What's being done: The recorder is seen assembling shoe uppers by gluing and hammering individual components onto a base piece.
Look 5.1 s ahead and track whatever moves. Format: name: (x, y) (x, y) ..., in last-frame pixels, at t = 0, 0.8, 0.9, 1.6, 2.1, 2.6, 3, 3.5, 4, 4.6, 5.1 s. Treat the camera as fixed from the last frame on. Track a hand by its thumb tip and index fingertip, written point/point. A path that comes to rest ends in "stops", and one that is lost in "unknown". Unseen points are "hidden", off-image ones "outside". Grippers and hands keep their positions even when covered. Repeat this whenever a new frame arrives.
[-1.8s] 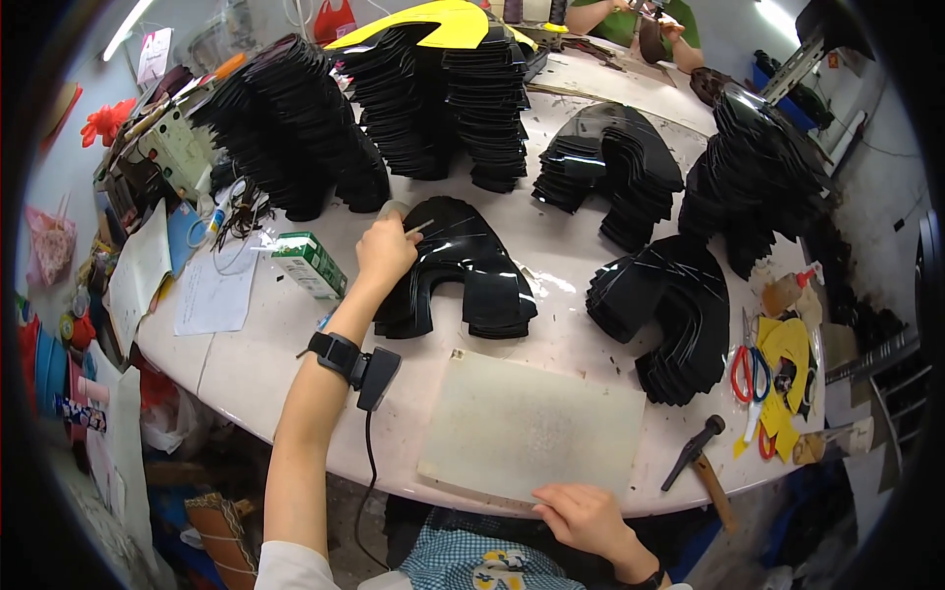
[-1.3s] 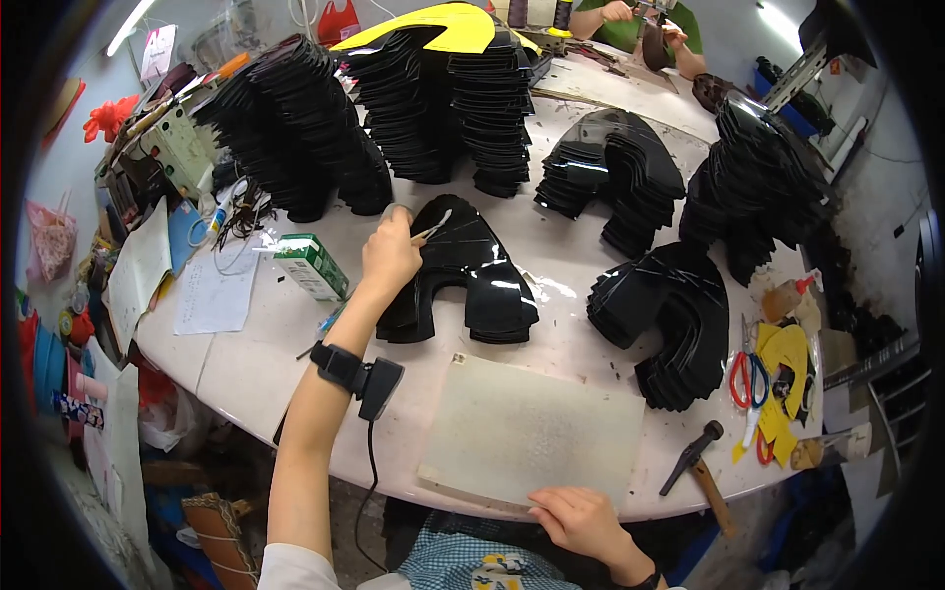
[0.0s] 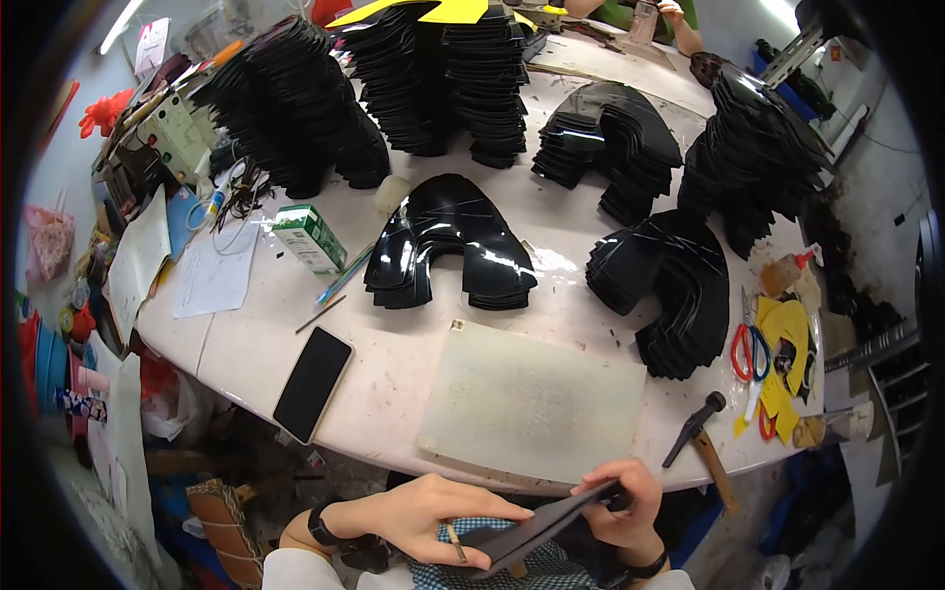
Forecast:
wooden-handled hammer: (700, 437) (700, 437) (700, 437) (703, 436) (680, 442) (576, 453) (521, 423) (582, 446) (582, 452) (572, 436) (675, 446)
thin metal hole punch: (455, 541) (434, 393) (437, 387) (425, 382) (426, 385) (450, 394) (458, 397) (453, 395) (457, 397) (456, 402) (565, 393)
black U-shaped shoe upper: (534, 530) (484, 392) (487, 390) stops
black U-shaped shoe upper: (549, 528) (619, 401) (608, 394) stops
left hand: (489, 562)/(526, 512) (439, 410)/(438, 384) (442, 402)/(438, 376) (442, 390)/(444, 389) (439, 390)/(444, 389) (454, 397)/(456, 394) (453, 408)/(459, 402) (463, 402)/(464, 401) (463, 401)/(468, 400) (459, 406)/(462, 401) (568, 408)/(569, 405)
right hand: (567, 499)/(592, 474) (643, 400)/(654, 387) (629, 394)/(646, 375) (703, 452)/(717, 446) (672, 464)/(671, 453) (579, 478)/(582, 456) (554, 462)/(547, 426) (579, 482)/(579, 454) (579, 486)/(583, 459) (582, 474)/(580, 438) (660, 478)/(664, 449)

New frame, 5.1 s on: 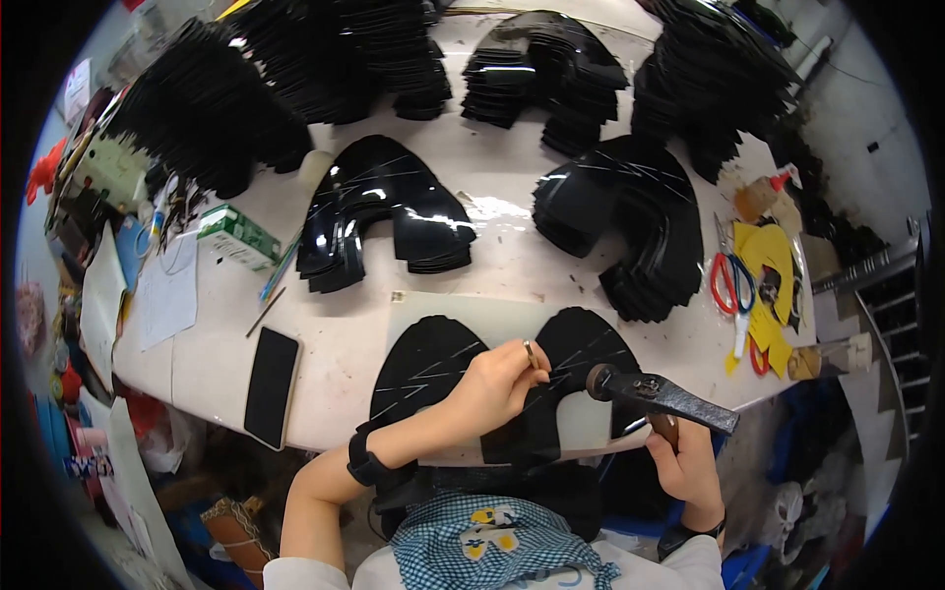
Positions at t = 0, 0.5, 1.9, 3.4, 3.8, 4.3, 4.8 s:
wooden-handled hammer: (660, 407) (663, 413) (683, 417) (678, 406) (700, 367) (699, 375) (699, 375)
thin metal hole punch: (530, 355) (533, 347) (529, 341) (574, 381) (460, 354) (355, 376) (349, 356)
black U-shaped shoe upper: (580, 345) (580, 345) (580, 345) (580, 345) (580, 345) (573, 395) (442, 385)
left hand: (536, 372)/(537, 368) (542, 359)/(545, 359) (536, 354)/(542, 358) (559, 381)/(572, 372) (481, 368)/(483, 364) (368, 373)/(368, 374) (383, 388)/(392, 402)
right hand: (649, 440)/(649, 406) (653, 445)/(655, 409) (669, 445)/(672, 417) (673, 440)/(674, 411) (701, 391)/(717, 374) (614, 442)/(620, 416) (481, 394)/(497, 356)

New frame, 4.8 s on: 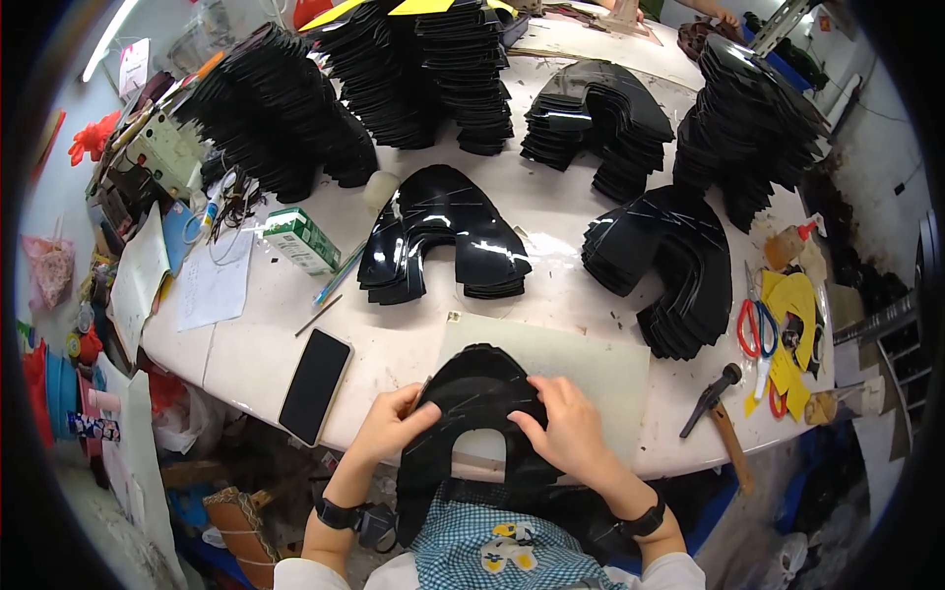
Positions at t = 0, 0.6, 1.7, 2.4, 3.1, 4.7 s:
thin metal hole punch: (394, 367) (392, 336) (385, 229) hidden hidden (440, 363)
black U-shaped shoe upper: (481, 401) (672, 223) stops
black U-shaped shoe upper: (440, 205) (440, 205) (435, 206) (406, 209) (557, 472) (493, 373)
black U-shaped shoe upper: hidden hidden hidden (422, 212) (567, 471) (602, 385)
left hand: (426, 398)/(430, 414) (417, 340)/(422, 346) (396, 227)/(374, 217) (395, 287)/(407, 271) (463, 308)/(468, 294) (455, 360)/(453, 351)
right hand: (516, 412)/(535, 379) (722, 257)/(733, 249) (597, 370)/(600, 347) (470, 266)/(448, 216) (617, 459)/(614, 449) (598, 357)/(603, 345)

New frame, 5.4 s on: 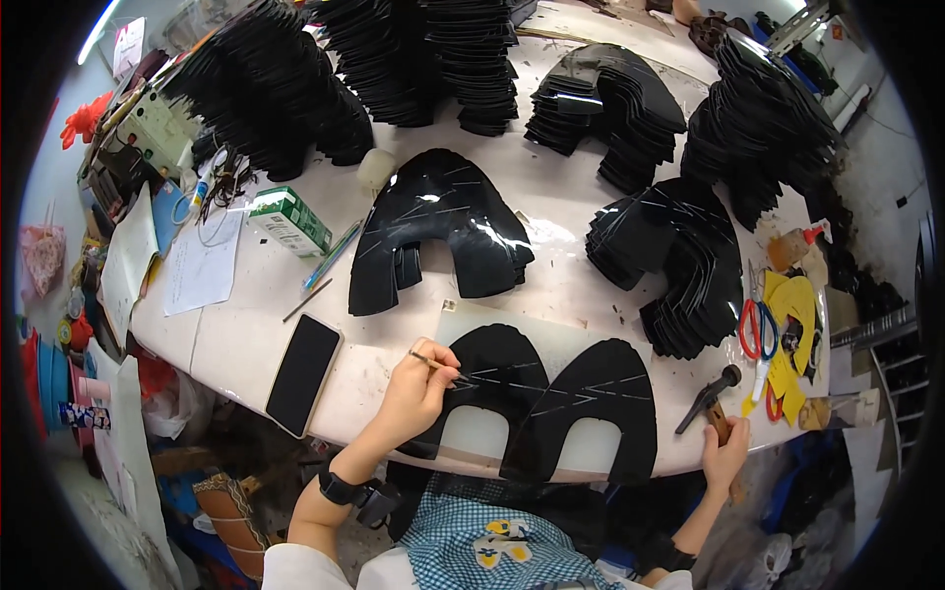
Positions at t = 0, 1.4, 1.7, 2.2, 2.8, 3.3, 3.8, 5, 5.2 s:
wooden-handled hammer: (713, 410) (534, 443) (584, 424) (582, 421) (591, 428) (642, 444) (646, 432) (669, 447) (767, 500)
thin metal hole punch: (436, 366) (447, 358) (462, 375) (431, 356) (456, 366) (473, 379) (433, 349) (582, 389) (589, 392)
left hand: (449, 367)/(450, 367) (447, 367)/(457, 366) (455, 378)/(460, 375) (445, 367)/(452, 368) (462, 377)/(470, 375) (471, 388)/(475, 385) (443, 362)/(452, 363) (564, 392)/(583, 387) (571, 397)/(587, 392)
right hand: (713, 429)/(728, 423) (552, 465)/(559, 436) (579, 463)/(584, 429) (583, 460)/(587, 423) (592, 462)/(593, 435) (597, 477)/(611, 457) (636, 465)/(640, 431) (653, 472)/(660, 449) (689, 518)/(694, 499)

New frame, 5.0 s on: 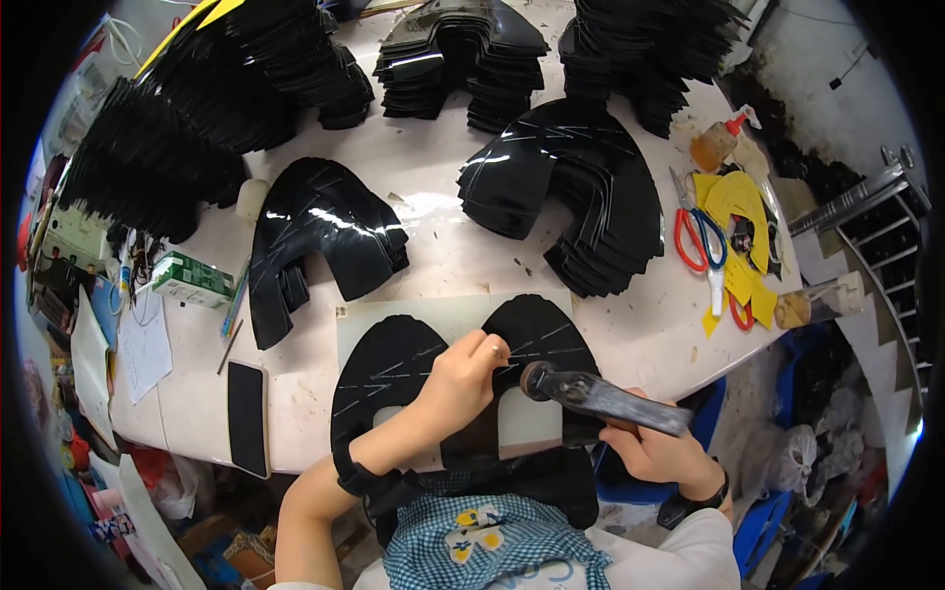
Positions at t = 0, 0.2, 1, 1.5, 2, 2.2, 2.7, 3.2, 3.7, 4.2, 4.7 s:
wooden-handled hammer: (608, 403) (743, 453) (636, 389) (773, 444) (690, 341) (677, 343) (672, 356) stops
thin metal hole punch: (502, 358) (509, 360) (496, 343) (524, 362) (524, 390) (516, 380) (439, 372) (329, 395) (348, 456) (435, 434) (350, 350)
black U-shaped shoe upper: (396, 360) (396, 360) (396, 360) (396, 360) (396, 360) (396, 360) (396, 360) (398, 364) (440, 419) (533, 407) (587, 130)
black U-shaped shoe upper: (532, 332) (532, 332) (532, 332) (532, 332) (532, 332) (532, 332) (528, 338) (531, 356) (684, 506) (559, 386) hidden
left hand: (485, 366)/(501, 356) (493, 369)/(505, 361) (492, 353)/(506, 352) (512, 371)/(521, 363) (504, 381)/(519, 373) (506, 380)/(513, 370) (457, 371)/(463, 375) (357, 408)/(336, 397) (386, 471)/(390, 446) (464, 450)/(484, 416) (372, 354)/(377, 342)
right hand: (603, 431)/(604, 404) (644, 488)/(647, 463) (627, 421)/(629, 397) (735, 469)/(718, 434) (691, 364)/(705, 346) (653, 355)/(666, 330) (561, 363)/(587, 332) (579, 373)/(587, 360) (749, 445)/(752, 435) (578, 355)/(583, 334) (635, 157)/(663, 132)

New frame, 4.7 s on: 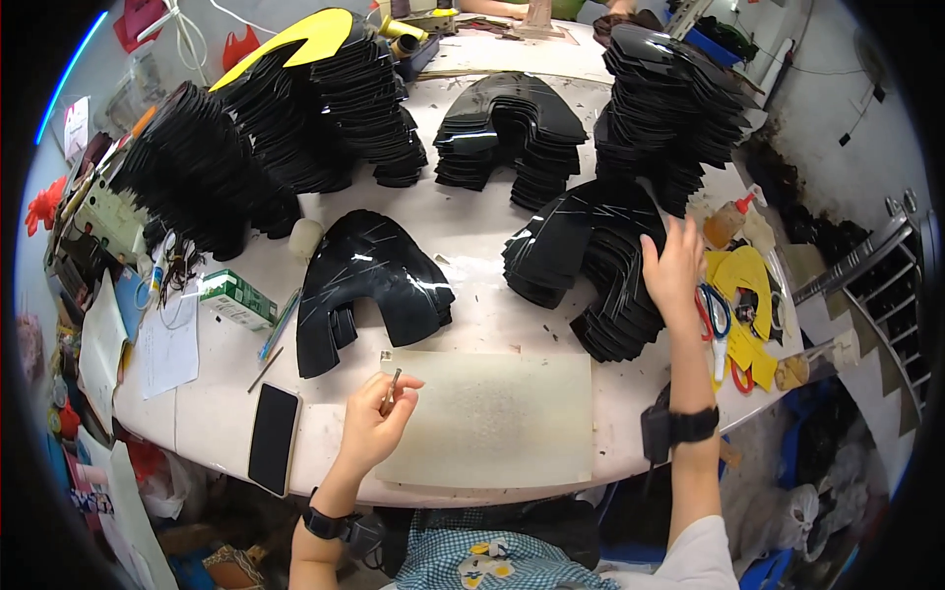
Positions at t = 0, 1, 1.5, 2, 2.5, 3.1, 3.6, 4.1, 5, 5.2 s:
wooden-handled hammer: (659, 410) (659, 410) (659, 410) (659, 410) (659, 410) (659, 410) (669, 411) (688, 398) (517, 464) (504, 472)
thin metal hole punch: (391, 391) hidden hidden (341, 419) (375, 458) (384, 382) (356, 395) (374, 407) (389, 411) (396, 413)
black U-shaped shoe upper: (366, 255) (361, 261) (340, 272) (407, 404) (455, 451) (418, 414) (421, 405) stops
black U-shaped shoe upper: hidden hidden hidden (419, 386) (486, 477) (582, 421) (541, 392) stops
left hand: (411, 396)/(416, 386) (338, 293)/(308, 283) (321, 307)/(303, 308) (397, 439)/(403, 396) (425, 453)/(438, 448) (388, 387)/(387, 385) (373, 401)/(380, 405) (396, 414)/(393, 409) (398, 413)/(396, 411) (403, 418)/(398, 417)
right hand: (647, 241)/(673, 217) (457, 538)/(432, 517) (447, 429)/(433, 401) (413, 404)/(412, 373) (498, 452)/(506, 452) (580, 379)/(583, 368) (645, 399)/(661, 381) (686, 411)/(690, 415) (533, 483)/(538, 461) (514, 496)/(499, 462)

